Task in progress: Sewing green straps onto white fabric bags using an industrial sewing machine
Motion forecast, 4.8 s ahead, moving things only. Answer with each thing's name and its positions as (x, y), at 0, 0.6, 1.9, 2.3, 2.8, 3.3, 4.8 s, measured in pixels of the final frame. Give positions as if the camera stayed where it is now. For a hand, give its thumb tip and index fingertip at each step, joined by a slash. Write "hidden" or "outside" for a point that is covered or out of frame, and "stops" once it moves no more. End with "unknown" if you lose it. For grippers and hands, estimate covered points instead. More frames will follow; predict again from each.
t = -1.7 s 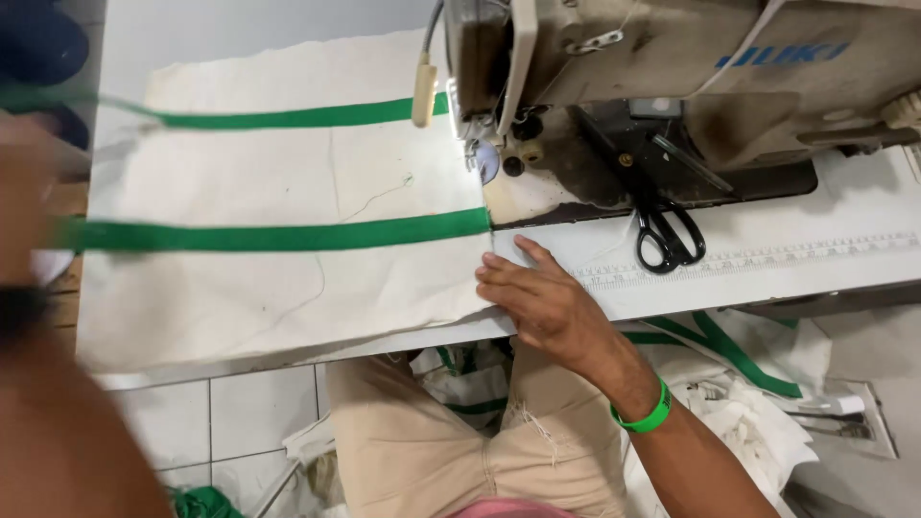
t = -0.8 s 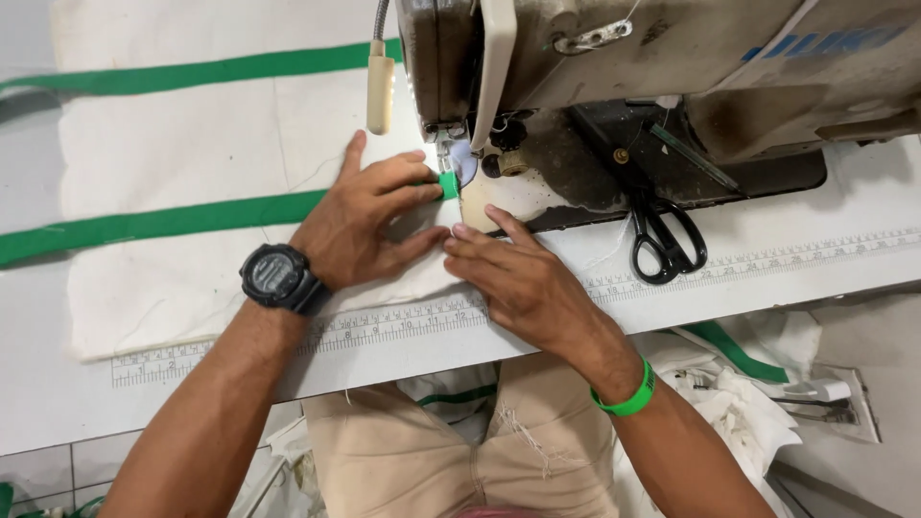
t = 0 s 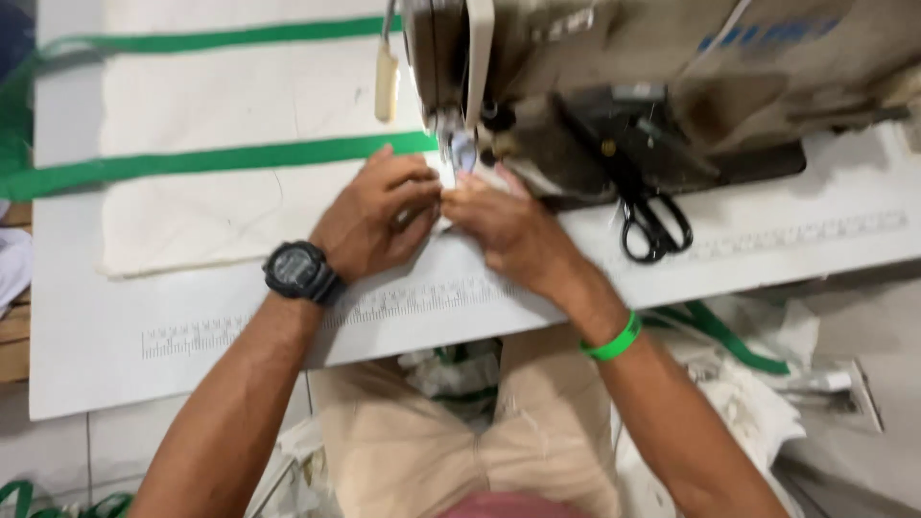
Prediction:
white fabric bag with green straps: (266, 104) (266, 105) (262, 57) (251, 45) (240, 39) (244, 44) (211, 89)
left hand: (437, 216)/(441, 196) (441, 225)/(437, 218) (431, 170)/(427, 150) (424, 153)/(411, 140) (426, 146)/(420, 134) (426, 149)/(418, 142) (255, 216)/(223, 183)
right hand: (456, 230)/(441, 210) (463, 226)/(453, 212) (445, 206)/(458, 185) (651, 178)/(717, 137) (734, 165)/(798, 141) (729, 183)/(761, 163) (601, 237)/(624, 201)

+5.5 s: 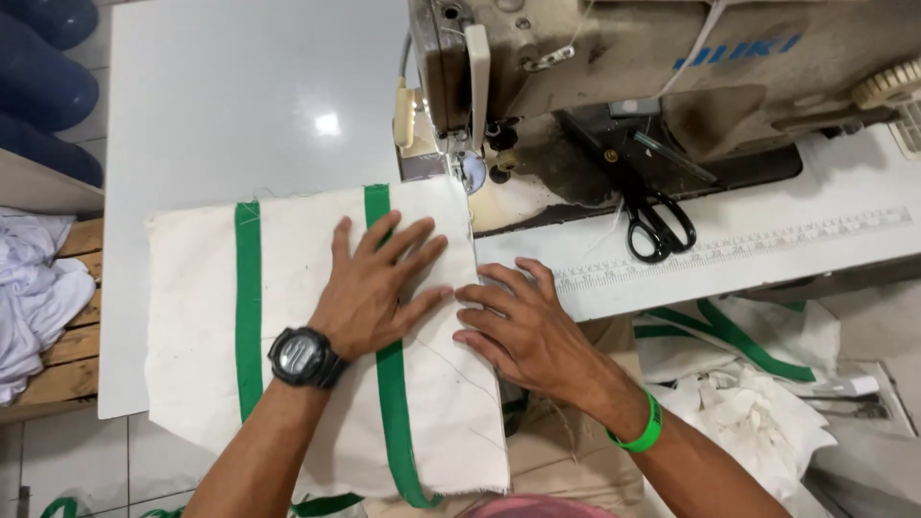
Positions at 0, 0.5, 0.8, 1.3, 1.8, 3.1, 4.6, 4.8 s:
white fabric bag with green straps: (319, 342) (323, 335) (315, 361) (313, 355) (324, 339) (327, 347) (325, 343) (324, 338)
left hand: (447, 289)/(446, 237) (467, 250)/(458, 200) (461, 267)/(449, 214) (465, 262)/(455, 205) (473, 247)/(462, 191) (470, 244)/(459, 188) (472, 247)/(463, 195) (472, 248)/(456, 202)
right hand: (460, 339)/(459, 321) (464, 321)/(465, 313) (475, 303)/(475, 287) (482, 247)/(480, 216) (477, 236)/(478, 214) (472, 170)/(479, 170) (481, 189)/(470, 187) (482, 189)/(471, 187)

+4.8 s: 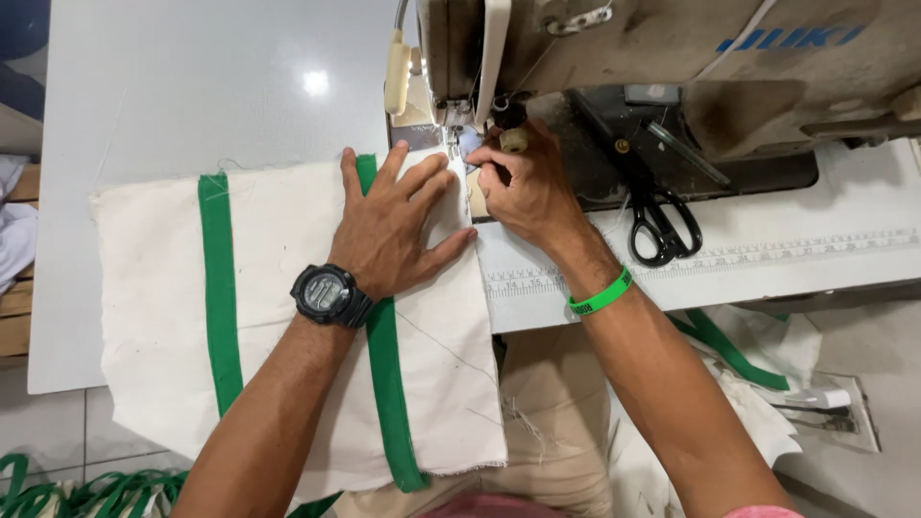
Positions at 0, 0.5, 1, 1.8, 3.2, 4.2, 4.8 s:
white fabric bag with green straps: (295, 319) (292, 311) (291, 303) (300, 334) (291, 302) (289, 220) (292, 178)
left hand: (466, 231)/(452, 178) (465, 223)/(446, 170) (456, 219)/(435, 158) (443, 303)/(442, 300) (454, 324)/(468, 294) (441, 248)/(456, 218) (439, 219)/(446, 172)
right hand: (481, 165)/(469, 162) (480, 165)/(467, 160) (502, 360)/(502, 339) (457, 464)/(454, 452) (472, 346)/(474, 319) (451, 267)/(463, 241) (450, 226)/(459, 196)

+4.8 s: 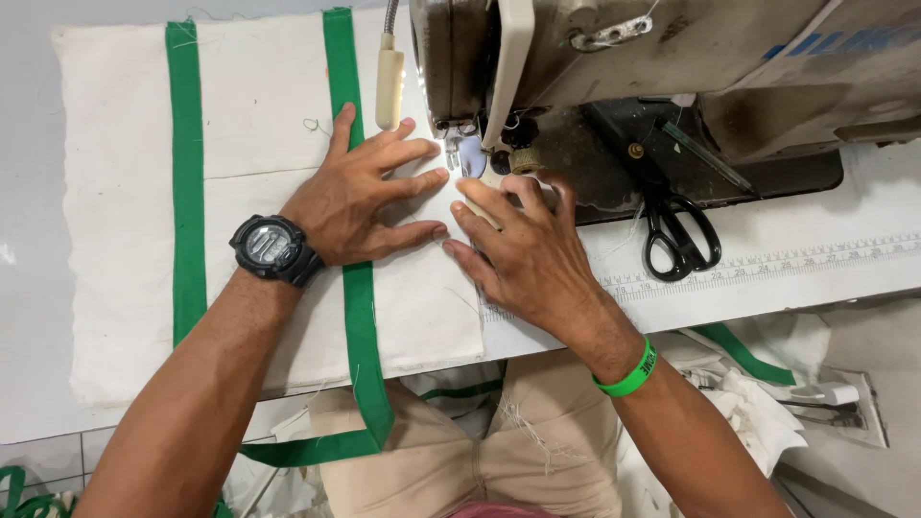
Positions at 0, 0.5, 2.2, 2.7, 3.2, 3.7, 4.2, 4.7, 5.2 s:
white fabric bag with green straps: (271, 194) (267, 183) (256, 183) (262, 182) (157, 386) (236, 374) (213, 396) (194, 403) (123, 313)
black scissors: (653, 190) (653, 190) (653, 190) (653, 190) (653, 190) (676, 226) (497, 362) (559, 318) (632, 270)
left hand: (437, 231)/(444, 180) (443, 217)/(441, 161) (456, 218)/(433, 152) (450, 211)/(432, 145) (356, 291)/(293, 251) (400, 322)/(328, 296) (343, 361)/(296, 341) (334, 398)/(317, 315) (164, 267)/(119, 204)
right hand: (450, 240)/(459, 207) (593, 230)/(621, 191) unknown

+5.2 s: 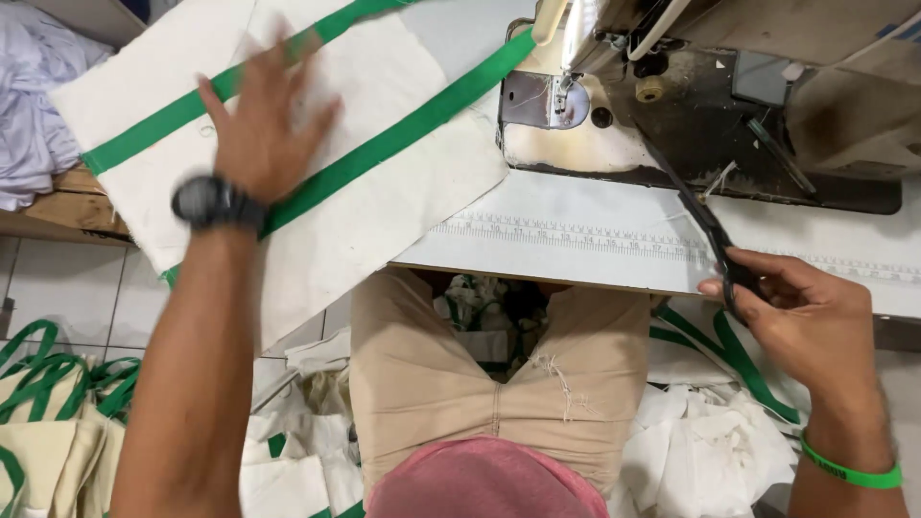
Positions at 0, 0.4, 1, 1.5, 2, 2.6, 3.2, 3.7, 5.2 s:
white fabric bag with green straps: (285, 144) (282, 187) (339, 181) (362, 174) (396, 159) (386, 149) (395, 150) (427, 96) (425, 86)
black scissors: (705, 223) (722, 167) (736, 173) stops
left hand: (338, 109)/(304, 58) (370, 126)/(281, 101) (494, 180)/(485, 140) (545, 97)/(543, 74) (568, 149)/(564, 148) (506, 60)/(518, 20) (529, 161)/(533, 103) (560, 120)/(557, 59) (554, 106)/(545, 76)
right hand: (712, 282)/(732, 250) (738, 215)/(739, 195) (559, 265)/(558, 233) (527, 246)/(530, 225) (534, 241)/(536, 221) (530, 238)/(544, 221) (544, 243)/(549, 222) (570, 194)/(576, 169) (570, 184)/(574, 161)

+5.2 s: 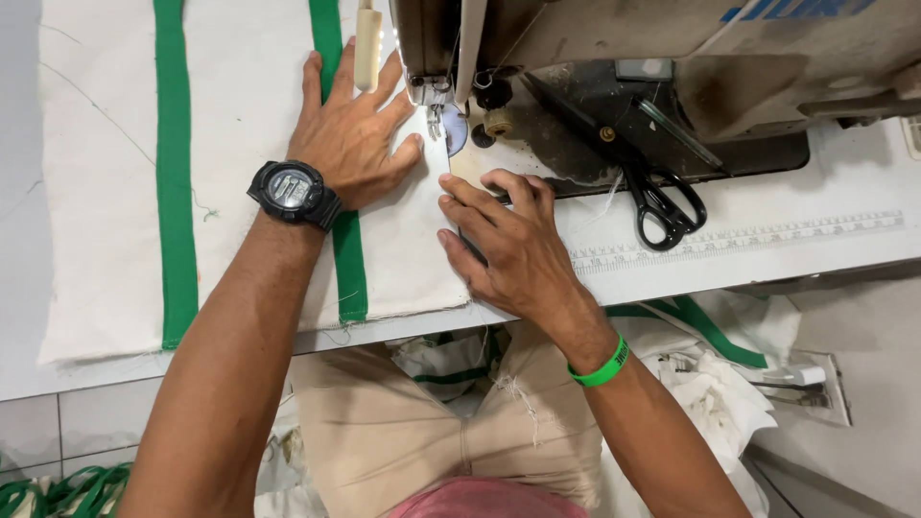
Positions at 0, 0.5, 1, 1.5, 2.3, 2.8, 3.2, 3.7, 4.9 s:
white fabric bag with green straps: (252, 161) (249, 151) (248, 144) (243, 128) (243, 157) (243, 129) (238, 84) (236, 44) (236, 40)
left hand: (418, 140)/(405, 105) (423, 142)/(406, 122) (444, 209)/(431, 156) (441, 204)/(429, 150) (433, 238)/(428, 211) (435, 228)/(427, 189) (426, 184)/(420, 135) (412, 119)/(407, 92) (424, 175)/(426, 135)
right hand: (446, 232)/(444, 206) (444, 235)/(443, 209) (710, 177)/(817, 116) (736, 178)/(785, 152) (445, 319)/(441, 289) (442, 293)/(443, 264) (436, 242)/(436, 218) (436, 196)/(438, 166) (716, 152)/(799, 125)

